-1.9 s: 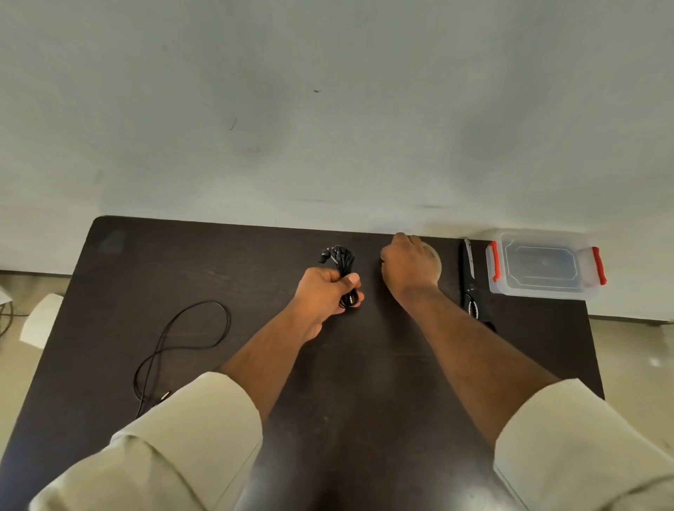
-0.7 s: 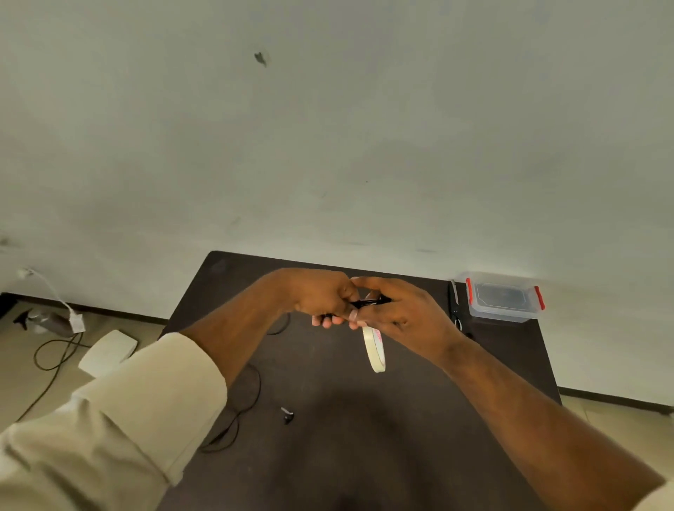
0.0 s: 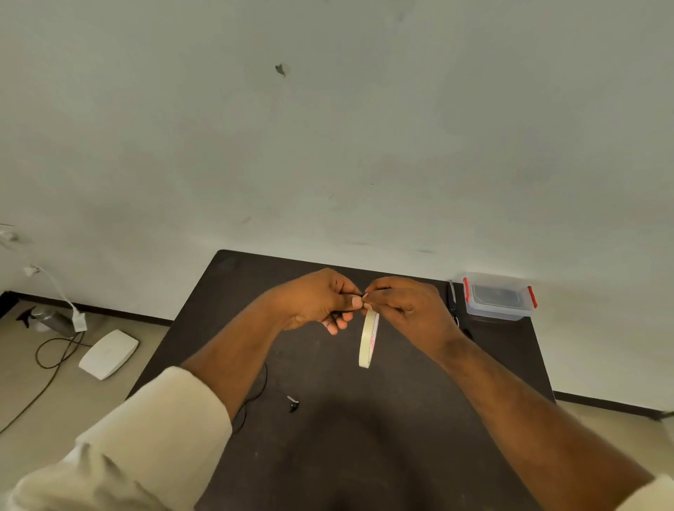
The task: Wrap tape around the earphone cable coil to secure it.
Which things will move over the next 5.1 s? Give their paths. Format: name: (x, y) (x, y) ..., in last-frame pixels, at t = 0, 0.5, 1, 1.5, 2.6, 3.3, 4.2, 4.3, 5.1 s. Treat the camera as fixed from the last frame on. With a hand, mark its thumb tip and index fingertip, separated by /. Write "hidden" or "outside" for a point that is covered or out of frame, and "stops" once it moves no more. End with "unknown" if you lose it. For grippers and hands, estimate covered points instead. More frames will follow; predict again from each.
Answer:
coiled black earphone bundle: (358, 299) (369, 299) (378, 298) (362, 289) (352, 300) (357, 311) (376, 307) (388, 278) (354, 268)
roll of clear tape: (369, 338) (372, 344) (360, 343) (364, 324) (361, 272) (366, 275) (398, 274) (396, 263) (341, 306)
left hand: (360, 302)/(365, 313) (360, 300)/(357, 316) (359, 301)/(363, 304) (371, 321)/(359, 292) (345, 312)/(361, 269) (367, 306)/(364, 283) (356, 300)/(384, 246) (348, 285)/(378, 237) (348, 277)/(352, 270)
right hand: (370, 301)/(363, 300) (369, 301)/(363, 286) (365, 300)/(368, 301) (367, 289)/(366, 286) (358, 301)/(357, 296) (359, 308)/(360, 309) (362, 300)/(358, 294) (367, 273)/(361, 269) (351, 270)/(345, 260)

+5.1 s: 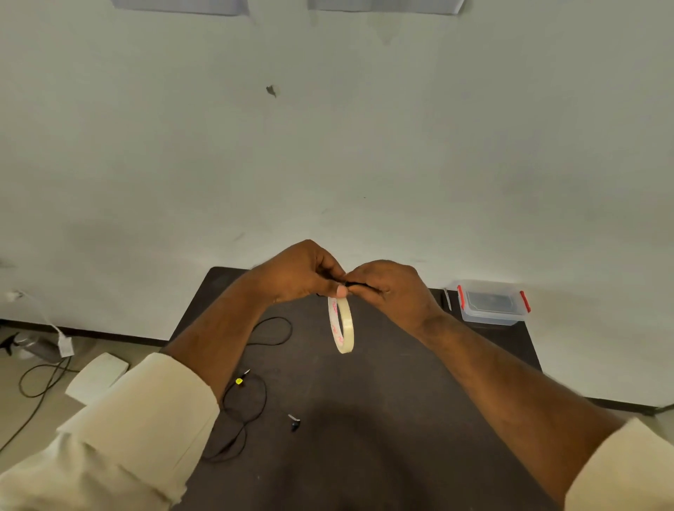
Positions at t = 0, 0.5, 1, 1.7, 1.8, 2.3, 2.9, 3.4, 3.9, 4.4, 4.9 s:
coiled black earphone bundle: (353, 283) (361, 287) (350, 287) (338, 306) (340, 307) (336, 314) (334, 306) (335, 307) (340, 299) (345, 290) (343, 288)
roll of clear tape: (341, 322) (353, 311) (347, 321) (337, 317) (336, 327) (345, 342) (330, 347) (332, 348) (335, 347) (352, 352) (341, 372)
left hand: (347, 293)/(351, 286) (354, 291)/(353, 291) (351, 298)/(355, 310) (341, 312)/(336, 289) (344, 313)/(340, 289) (340, 320)/(339, 304) (337, 313)/(337, 309) (341, 316)/(340, 304) (345, 325)/(349, 316) (359, 347)/(357, 322) (347, 340)/(350, 338)
right hand: (350, 286)/(343, 276) (361, 294)/(354, 286) (355, 294)/(354, 287) (342, 302)/(340, 301) (344, 302)/(342, 302) (340, 305)/(343, 315) (341, 317)/(332, 305) (341, 312)/(336, 305) (347, 305)/(340, 299) (354, 292)/(349, 284) (351, 289)/(347, 282)

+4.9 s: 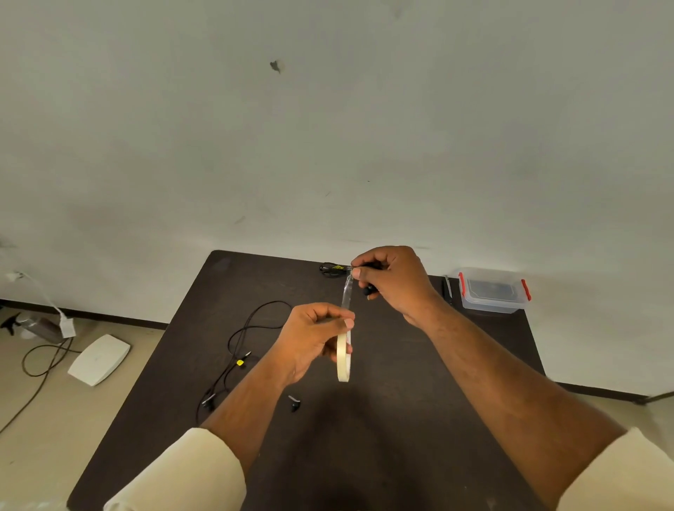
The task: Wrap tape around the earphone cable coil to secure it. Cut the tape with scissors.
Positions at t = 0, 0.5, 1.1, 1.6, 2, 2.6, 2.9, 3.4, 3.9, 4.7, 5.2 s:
coiled black earphone bundle: (347, 271) (339, 303) (353, 306) (353, 315) (343, 291) (350, 312) (351, 322) (377, 329) (384, 325) (364, 330) (333, 317)
roll of clear tape: (343, 354) (324, 317) (332, 262) (340, 277) (328, 302) (334, 292) (326, 346) (369, 371) (383, 363) (352, 371) (318, 361)
black-handled scissors: (447, 293) (447, 293) (447, 293) (447, 293) (447, 293) (447, 293) (447, 293) (447, 293) (457, 283) (453, 276) (403, 305)
left hand: (349, 323)/(353, 320) (330, 302)/(336, 288) (332, 284)/(346, 275) (343, 310)/(352, 293) (334, 300)/(345, 285) (336, 306)/(350, 299) (334, 324)/(353, 308) (386, 339)/(385, 341) (390, 333)/(392, 334) (361, 335)/(372, 343) (328, 321)/(339, 331)
right hand: (354, 271)/(351, 265) (342, 299)/(338, 296) (353, 302)/(357, 299) (356, 300)/(349, 312) (360, 294)/(346, 283) (353, 299)/(356, 288) (351, 300)/(363, 306) (410, 292)/(404, 326) (449, 331)/(457, 329) (411, 341)/(397, 316) (381, 341)/(368, 350)

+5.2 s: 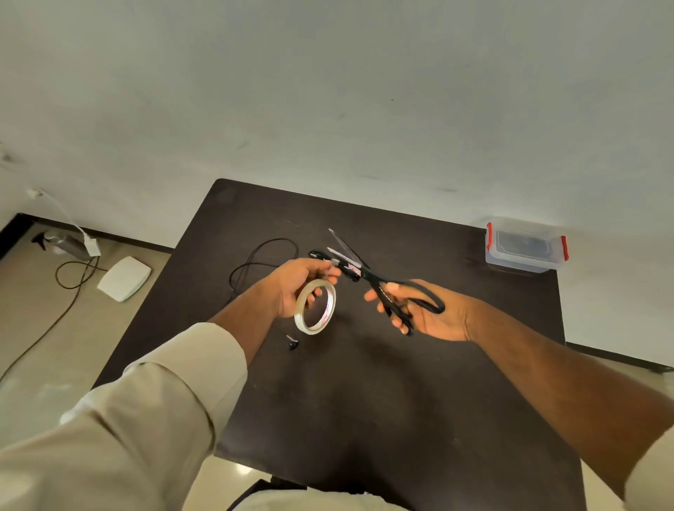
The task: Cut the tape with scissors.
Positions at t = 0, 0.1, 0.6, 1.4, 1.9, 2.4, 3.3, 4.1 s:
coiled black earphone bundle: (335, 262) (331, 259) (344, 266) (354, 260) (356, 260) (358, 256) (368, 254) (393, 260)
roll of clear tape: (315, 307) (312, 303) (317, 306) (333, 308) (342, 309) (341, 308) (350, 309) (369, 319)
black-handled scissors: (375, 281) (375, 286) (384, 282) (398, 289) (402, 295) (404, 295) (409, 293) (417, 315)
left hand: (328, 266)/(340, 277) (325, 264)/(336, 275) (328, 256)/(343, 279) (339, 254)/(354, 273) (341, 255)/(360, 267) (343, 251)/(360, 264) (355, 248)/(362, 261) (389, 255)/(396, 267)
right hand: (382, 294)/(368, 301) (384, 297)/(372, 306) (395, 295)/(385, 299) (409, 303)/(399, 304) (408, 314)/(399, 309) (412, 314)/(403, 306) (427, 316)/(424, 311) (400, 274)/(403, 253)

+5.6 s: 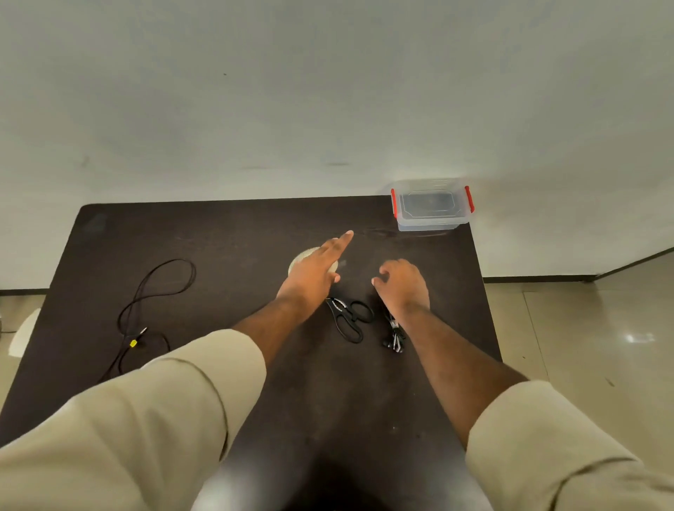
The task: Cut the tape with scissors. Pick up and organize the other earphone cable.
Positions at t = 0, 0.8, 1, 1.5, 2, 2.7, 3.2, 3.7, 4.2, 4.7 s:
roll of clear tape: (306, 262) (334, 254) stops
loose black earphone cable: (137, 327) (137, 327) (137, 327) (137, 327) (134, 346) (103, 312) (67, 258) (58, 160) (72, 91) (43, 105)
left hand: (330, 273)/(347, 227) (313, 275)/(319, 244) (231, 330)/(235, 313) (122, 368)/(124, 357) (109, 340)/(114, 318) (85, 298)/(96, 298) (53, 254)/(59, 266) outside outside (37, 102)/(45, 103)
right hand: (377, 277)/(381, 274) (359, 276)/(360, 278) (299, 309)/(300, 304) (169, 349)/(171, 343) (140, 332)/(144, 327) (125, 308)/(125, 312) (82, 256)/(97, 260) (176, 149)/(204, 159) (267, 90)/(296, 112) (88, 147)/(103, 110)

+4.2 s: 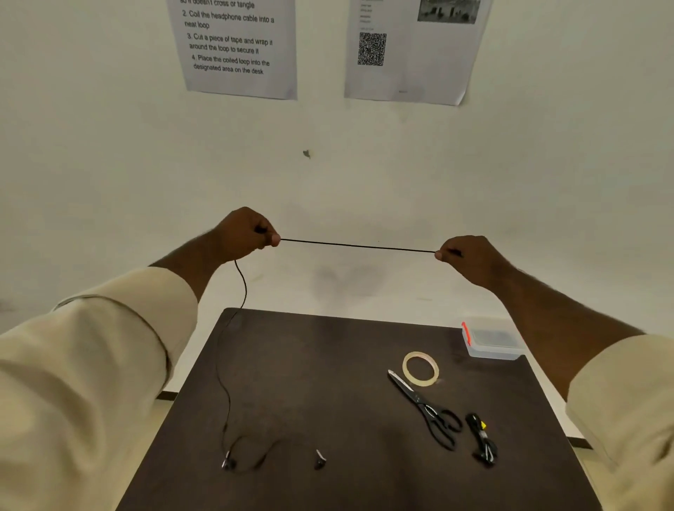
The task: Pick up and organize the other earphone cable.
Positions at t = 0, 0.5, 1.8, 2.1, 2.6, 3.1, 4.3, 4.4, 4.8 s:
loose black earphone cable: (353, 245) (351, 250) (346, 243) (352, 245) (370, 226) (361, 234) (372, 215) (374, 217) (366, 272)
left hand: (271, 240)/(276, 242) (349, 249)/(346, 249) (347, 241)/(342, 247) (345, 241)/(342, 250) (301, 229)/(299, 239) (363, 230)/(357, 241) (268, 230)/(264, 233) (265, 244)/(267, 244) (293, 324)/(287, 330)
right hand: (438, 254)/(450, 265) (364, 269)/(365, 254) (351, 259)/(346, 243) (354, 247)/(356, 250) (444, 222)/(443, 226) (358, 247)/(355, 243) (448, 214)/(447, 215) (441, 218)/(441, 219) (375, 275)/(374, 279)

